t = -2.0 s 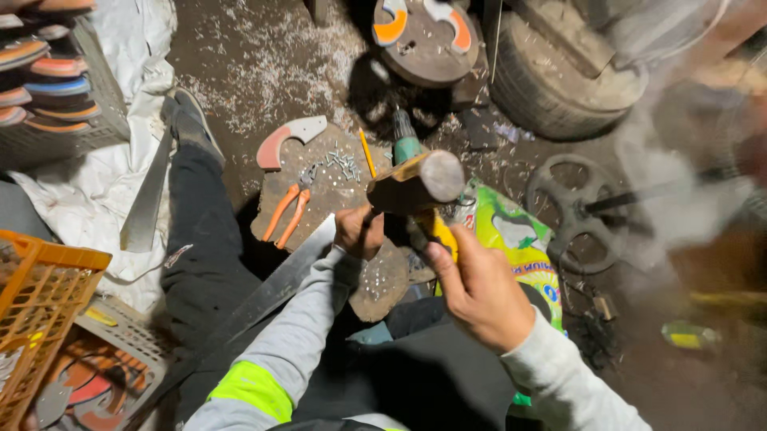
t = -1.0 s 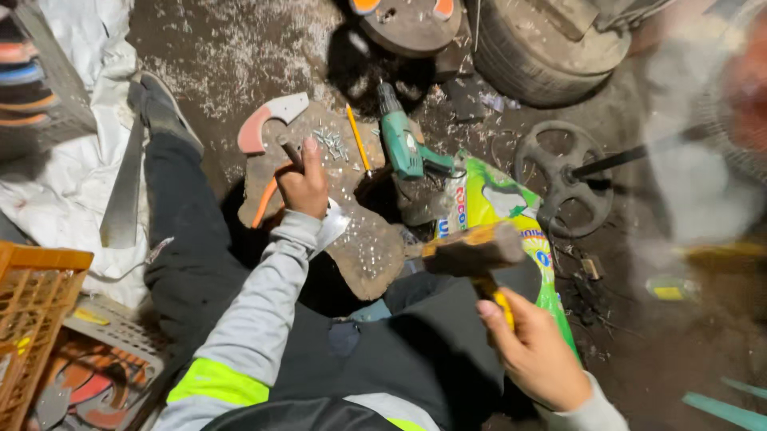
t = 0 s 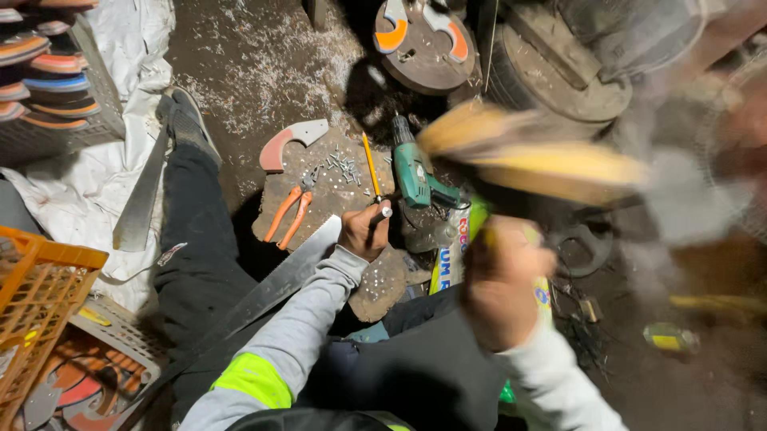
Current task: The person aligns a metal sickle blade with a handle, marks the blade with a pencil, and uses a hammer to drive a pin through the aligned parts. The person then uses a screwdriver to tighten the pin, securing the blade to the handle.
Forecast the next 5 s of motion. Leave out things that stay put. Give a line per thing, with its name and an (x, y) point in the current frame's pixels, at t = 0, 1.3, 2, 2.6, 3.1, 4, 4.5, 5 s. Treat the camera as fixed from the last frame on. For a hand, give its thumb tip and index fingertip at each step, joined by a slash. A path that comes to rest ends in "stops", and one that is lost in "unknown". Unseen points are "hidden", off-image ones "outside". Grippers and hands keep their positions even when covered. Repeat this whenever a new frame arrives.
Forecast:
yellow-handled sledgehammer: (515, 186) (440, 301) (423, 291) (442, 294) (462, 297) (599, 139) (473, 293) (428, 306)
steel punch rod: (378, 217) (245, 323) (235, 332) (287, 197) (324, 187) (369, 211) (278, 205) (220, 303)
tapered serrated steel blade: (266, 296) (280, 287) (271, 294) (248, 294) (248, 294) (248, 294) (248, 294) (259, 271)
left hand: (387, 208)/(381, 220) (269, 321)/(290, 269) (262, 319)/(283, 267) (303, 177)/(306, 208) (338, 170)/(340, 203) (377, 204)/(369, 217) (292, 203)/(291, 215) (252, 299)/(243, 251)
right hand: (438, 230)/(436, 217) (443, 333)/(445, 345) (426, 320)/(430, 333) (444, 325)/(447, 339) (464, 326)/(465, 337) (460, 223)/(463, 199) (468, 326)/(475, 340) (430, 338)/(433, 348)

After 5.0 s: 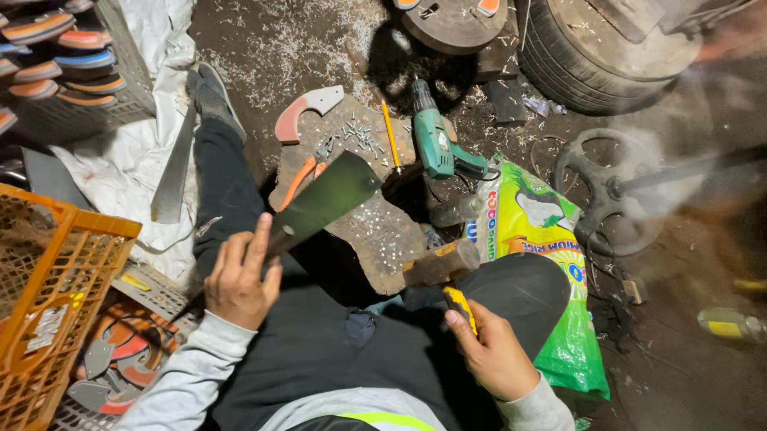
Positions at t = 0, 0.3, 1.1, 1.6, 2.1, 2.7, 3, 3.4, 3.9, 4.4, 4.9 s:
yellow-handled sledgehammer: (449, 285) (441, 286) (383, 207) (459, 209) (442, 229) (470, 255) (481, 256) (486, 248) stops
steel punch rod: (246, 269) (257, 279) (281, 256) (275, 275) (252, 281) (291, 179) (288, 165) (267, 174) (298, 166) (310, 165) (314, 168)
tapered serrated steel blade: (282, 230) (292, 244) (294, 267) (291, 251) (294, 244) (328, 217) stops
left hand: (276, 269)/(268, 221) (288, 283)/(287, 236) (291, 267)/(282, 267) (283, 291)/(287, 263) (301, 288)/(299, 237) (297, 143)/(294, 181) (283, 128)/(283, 166) (256, 143)/(267, 185) (290, 137)/(299, 178) (300, 136)/(307, 177) (309, 136)/(310, 177)
right hand: (450, 316)/(452, 327) (442, 319)/(448, 328) (385, 221)/(396, 218) (450, 233)/(466, 255) (437, 255)/(447, 273) (472, 280)/(471, 301) (486, 273)/(479, 299) (492, 263)/(486, 289) stops

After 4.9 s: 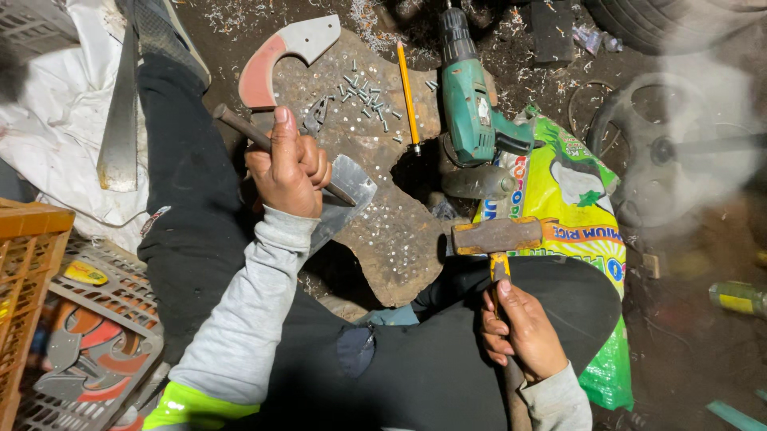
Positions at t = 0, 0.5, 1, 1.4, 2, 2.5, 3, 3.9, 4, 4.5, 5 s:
yellow-handled sledgehammer: (499, 257) (499, 258) (518, 254) (438, 196) (575, 229) (478, 290) (507, 241) (590, 224) (625, 292) (457, 308) (441, 208)
steel punch rod: (288, 157) (294, 157) (363, 178) (370, 182) (342, 150) (315, 140) (346, 155) (371, 162) (323, 132) (243, 272) (285, 216)
tapered serrated steel blade: (328, 221) (328, 221) (328, 221) (328, 221) (328, 221) (328, 221) (328, 221) (328, 221) (328, 221) (278, 242) (287, 244)
left hand: (278, 113)/(283, 168) (297, 119)/(302, 171) (383, 163)/(372, 187) (385, 168)/(384, 178) (372, 127)/(358, 157) (337, 120)/(339, 157) (376, 144)/(369, 166) (390, 136)/(382, 152) (347, 108)/(352, 145) (289, 265)/(289, 227) (302, 224)/(287, 227)

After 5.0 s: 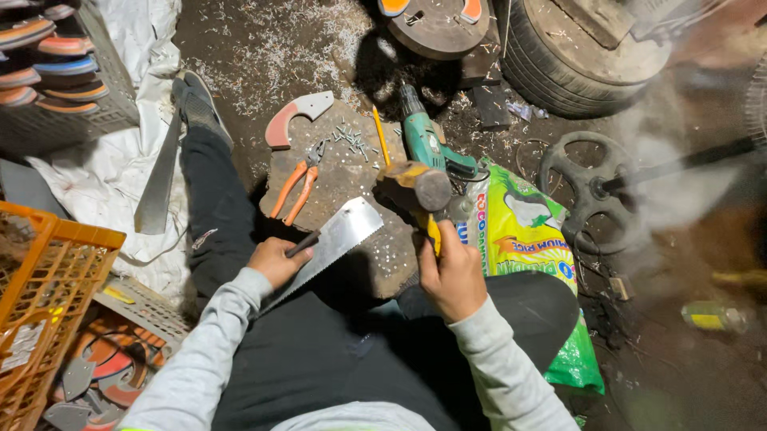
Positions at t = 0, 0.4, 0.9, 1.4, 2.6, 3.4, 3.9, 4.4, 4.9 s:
yellow-handled sledgehammer: (424, 208) (373, 203) (382, 212) (382, 205) (385, 226) stops
steel punch rod: (297, 248) (294, 244) (295, 248) (272, 259) (345, 215) (350, 207) stops
tapered serrated steel blade: (300, 269) (301, 266) (304, 267) (288, 273) (484, 258) (572, 255) (641, 227) (386, 263) (388, 269)
curved red and grey handle: (292, 109) (292, 109) (292, 109) (292, 109) (292, 109) (306, 111) (291, 147) (289, 244) (291, 252)
left hand: (313, 252)/(299, 257) (312, 253)/(300, 255) (312, 248)/(300, 254) (288, 266)/(281, 263) (352, 226)/(341, 219) (307, 126)/(298, 109) (286, 147)/(289, 124) (293, 229)/(312, 205) (298, 238)/(317, 212)
right hand: (425, 242)/(433, 236) (382, 222)/(397, 222) (386, 227)/(400, 226) (384, 215)/(398, 218) (509, 251)/(481, 242) (625, 234)/(594, 226) (634, 243)/(605, 228) (382, 253)/(410, 248) (383, 259)/(410, 253)

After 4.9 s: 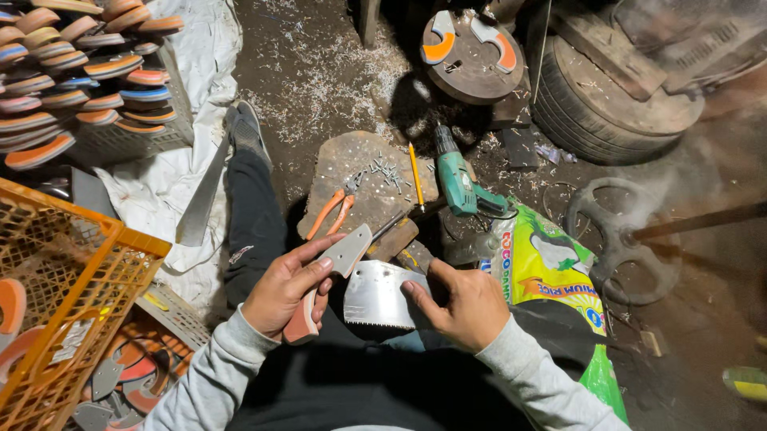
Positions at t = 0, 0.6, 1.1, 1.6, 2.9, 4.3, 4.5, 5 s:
tapered serrated steel blade: (413, 299) (452, 305) (482, 320) (497, 306) (530, 308) (310, 223) (343, 208) (399, 173)
curved red and grey handle: (324, 275) (331, 288) (362, 304) (376, 302) (386, 308) (258, 358) (291, 338) (351, 305)
left hand: (329, 263)/(347, 239) (339, 296)/(359, 253) (373, 311)/(397, 272) (382, 308)/(413, 268) (383, 317)/(414, 278) (274, 327)/(280, 324) (305, 304)/(309, 303) (343, 245)/(366, 261)
right hand: (409, 289)/(434, 286) (418, 292)/(443, 286) (413, 311)/(444, 304) (430, 304)/(481, 302) (440, 310)/(493, 308) (416, 218)/(419, 213) (416, 205)/(424, 203) (374, 267)/(375, 251)

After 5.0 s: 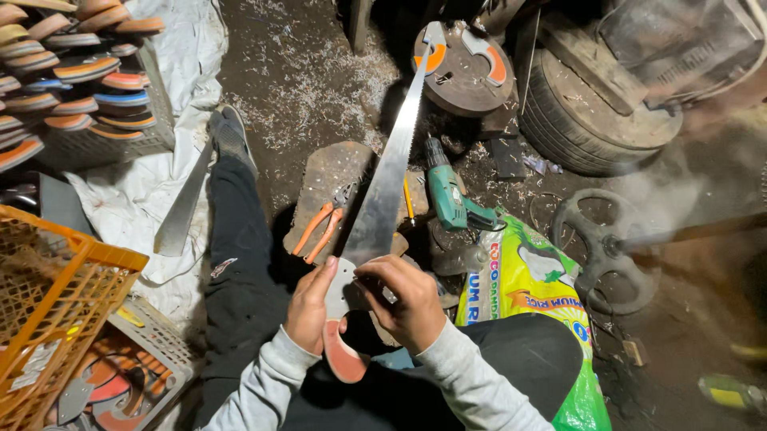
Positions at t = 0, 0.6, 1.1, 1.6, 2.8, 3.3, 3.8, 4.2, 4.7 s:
tapered serrated steel blade: (387, 186) (400, 194) (394, 205) (327, 182) (336, 167) (358, 179) (351, 193) (317, 199) (259, 181)
curved red and grey handle: (337, 321) (349, 328) (342, 344) (295, 328) (317, 313) (335, 316) (328, 323) (296, 327) (255, 331)
left hand: (328, 259)/(352, 275) (344, 265)/(369, 278) (336, 283)/(358, 297) (279, 272)/(302, 288) (296, 255)/(319, 265) (318, 258)/(339, 271) (311, 277)/(334, 290) (277, 293)/(302, 298) (245, 281)/(261, 283)
right hand: (360, 284)/(362, 268) (366, 291)/(362, 275) (358, 312)/(359, 298) (416, 207)/(417, 198) (352, 264)/(349, 248) (345, 308)/(341, 293) (323, 313)/(341, 317) (305, 342)/(311, 334) (444, 254)/(447, 266)

